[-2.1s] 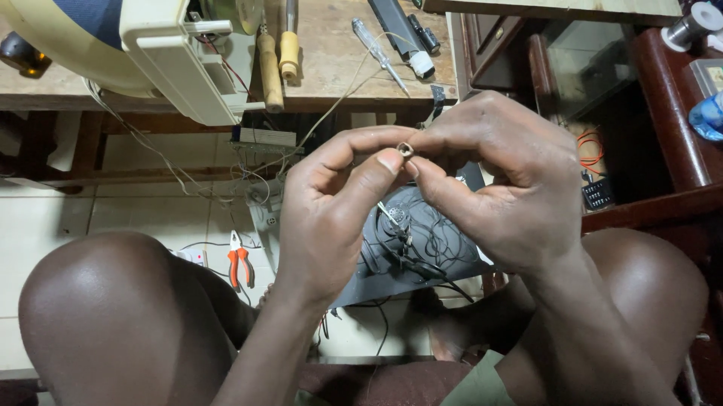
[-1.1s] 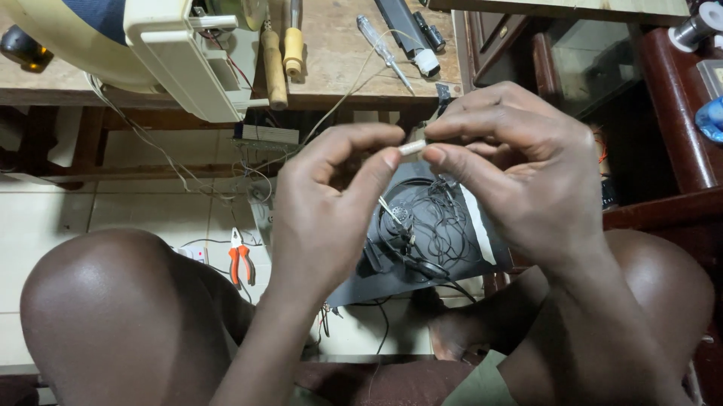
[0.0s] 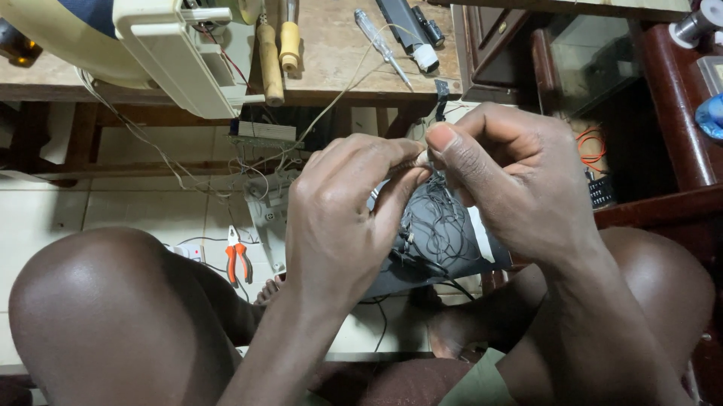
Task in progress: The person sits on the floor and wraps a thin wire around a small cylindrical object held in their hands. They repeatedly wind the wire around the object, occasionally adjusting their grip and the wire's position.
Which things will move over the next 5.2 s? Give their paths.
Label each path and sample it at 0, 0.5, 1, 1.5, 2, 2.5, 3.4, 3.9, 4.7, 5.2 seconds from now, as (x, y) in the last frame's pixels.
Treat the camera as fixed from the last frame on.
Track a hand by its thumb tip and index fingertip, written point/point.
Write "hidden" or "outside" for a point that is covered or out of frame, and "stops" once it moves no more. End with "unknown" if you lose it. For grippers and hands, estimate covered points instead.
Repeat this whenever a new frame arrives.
small white wire-wound ceramic cylinder: (419, 160) (429, 163) (436, 169) (438, 173) (421, 161) (421, 169) (429, 169) (418, 166) (419, 161) (413, 172)
left hand: (427, 168)/(420, 152) (430, 166)/(422, 150) (417, 185)/(440, 171) (441, 180)/(431, 225) (432, 166)/(404, 173) (416, 179)/(424, 169) (436, 175)/(442, 152) (434, 171)/(422, 124) (430, 166)/(427, 133) (412, 151)/(430, 129)
right hand: (431, 131)/(441, 171) (432, 120)/(474, 186) (442, 128)/(425, 195) (437, 138)/(464, 200) (414, 118)/(434, 184) (418, 124)/(413, 190) (462, 113)/(478, 178) (444, 131)/(444, 150) (442, 137)/(432, 144) (439, 149)/(433, 136)

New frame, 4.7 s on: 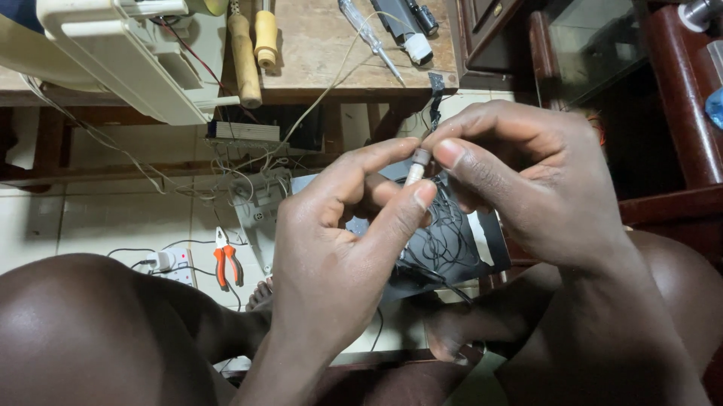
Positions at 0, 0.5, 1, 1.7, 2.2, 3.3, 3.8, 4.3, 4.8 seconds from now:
small white wire-wound ceramic cylinder: (413, 177) (407, 190) (411, 197) (411, 178) (415, 152) (381, 53) (421, 26) (470, 30) (392, 99)
left hand: (426, 186)/(422, 145) (404, 172)/(425, 140) (401, 173)/(436, 149) (394, 165)/(413, 146) (375, 158)/(379, 129) (355, 178)/(346, 167) unknown
right hand: (439, 148)/(427, 154) (435, 162)/(429, 146) (434, 164)/(425, 147) (422, 175)/(417, 165) (419, 168)/(418, 142) (370, 62)/(370, 28) (405, 42)/(414, 13) (455, 33)/(485, 31) (373, 113)/(383, 71)

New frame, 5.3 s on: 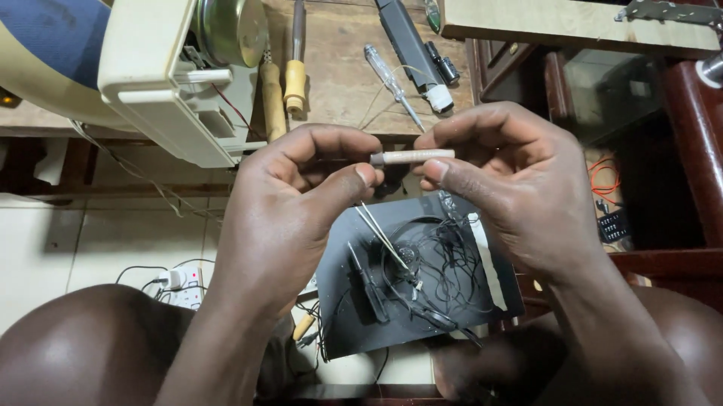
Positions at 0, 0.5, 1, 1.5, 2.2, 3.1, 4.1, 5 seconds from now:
small white wire-wound ceramic cylinder: (413, 157) (416, 158) (414, 150) (420, 162) (419, 163) (424, 170) (429, 173) (438, 172)
left hand: (377, 172)/(379, 148) (383, 163)/(381, 139) (382, 168)/(377, 138) (410, 186)/(421, 178) (395, 179)/(423, 170) (394, 177)/(426, 169) (398, 180)/(420, 166) (438, 206)/(439, 174)
right hand: (421, 172)/(433, 142) (420, 171)/(424, 151) (436, 161)/(444, 133) (438, 156)/(442, 130) (442, 156)/(449, 141) (454, 171)/(459, 157) (454, 196)/(465, 161) (453, 161)/(456, 134)

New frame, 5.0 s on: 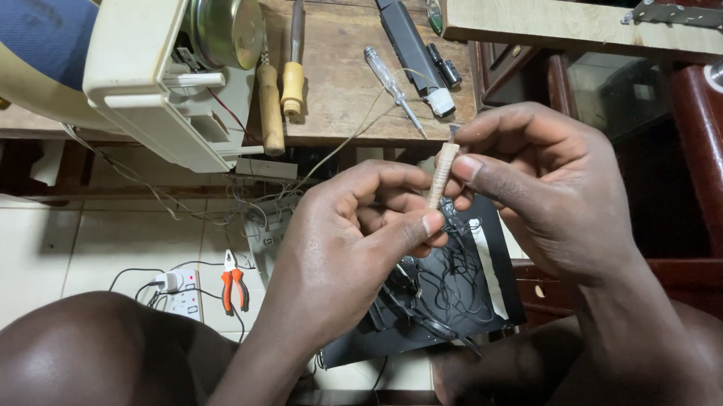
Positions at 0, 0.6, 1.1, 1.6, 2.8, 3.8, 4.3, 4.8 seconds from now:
small white wire-wound ceramic cylinder: (439, 180) (434, 186) (429, 192) (430, 183) (434, 168) (392, 97) (381, 89) (377, 91)
left hand: (440, 216)/(441, 182) (445, 218)/(434, 201) (433, 218)/(434, 214) (439, 214)/(435, 200) (435, 204)/(430, 189) (404, 127)/(390, 122) (382, 113)/(375, 100) (376, 113)/(374, 103)
right hand: (455, 169)/(459, 140) (442, 188)/(455, 158) (439, 187)/(456, 172) (443, 189)/(448, 157) (435, 192)/(448, 167) (408, 123)/(414, 101) (390, 103)/(402, 86) (382, 106)/(390, 89)

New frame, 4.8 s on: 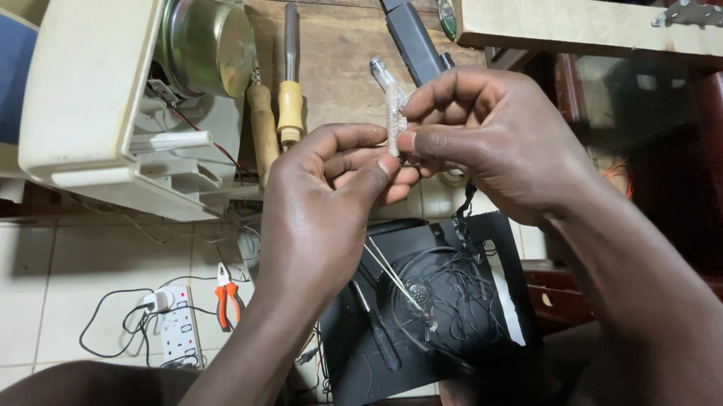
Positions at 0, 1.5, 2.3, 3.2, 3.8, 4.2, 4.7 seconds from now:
small white wire-wound ceramic cylinder: (393, 126) (387, 126) (391, 129) (369, 116) (360, 117) stops
left hand: (393, 154)/(388, 138) (395, 157)/(387, 134) (400, 157)/(389, 133) (373, 142)/(373, 122) (368, 139)/(361, 120) (363, 143)/(358, 132) (368, 145)/(360, 132)
right hand: (399, 142)/(407, 122) (389, 135)/(398, 125) (393, 132)/(396, 122) (399, 128)/(409, 117) (403, 116)/(401, 119) (398, 130)/(388, 121) (399, 125)/(393, 117)

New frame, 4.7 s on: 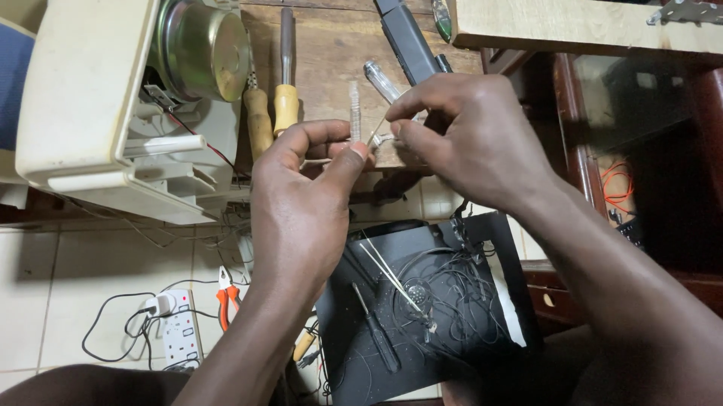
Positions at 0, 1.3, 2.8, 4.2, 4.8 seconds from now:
small white wire-wound ceramic cylinder: (355, 117) (386, 131) stops
left hand: (363, 145)/(356, 133) (392, 158)/(383, 146) (383, 155)/(389, 145) (386, 154)/(397, 139) (382, 155)/(398, 138)
right hand: (393, 126)/(388, 118) (393, 119)/(410, 109) (396, 111)/(402, 100) (393, 119)/(403, 119) (397, 115)/(401, 110)

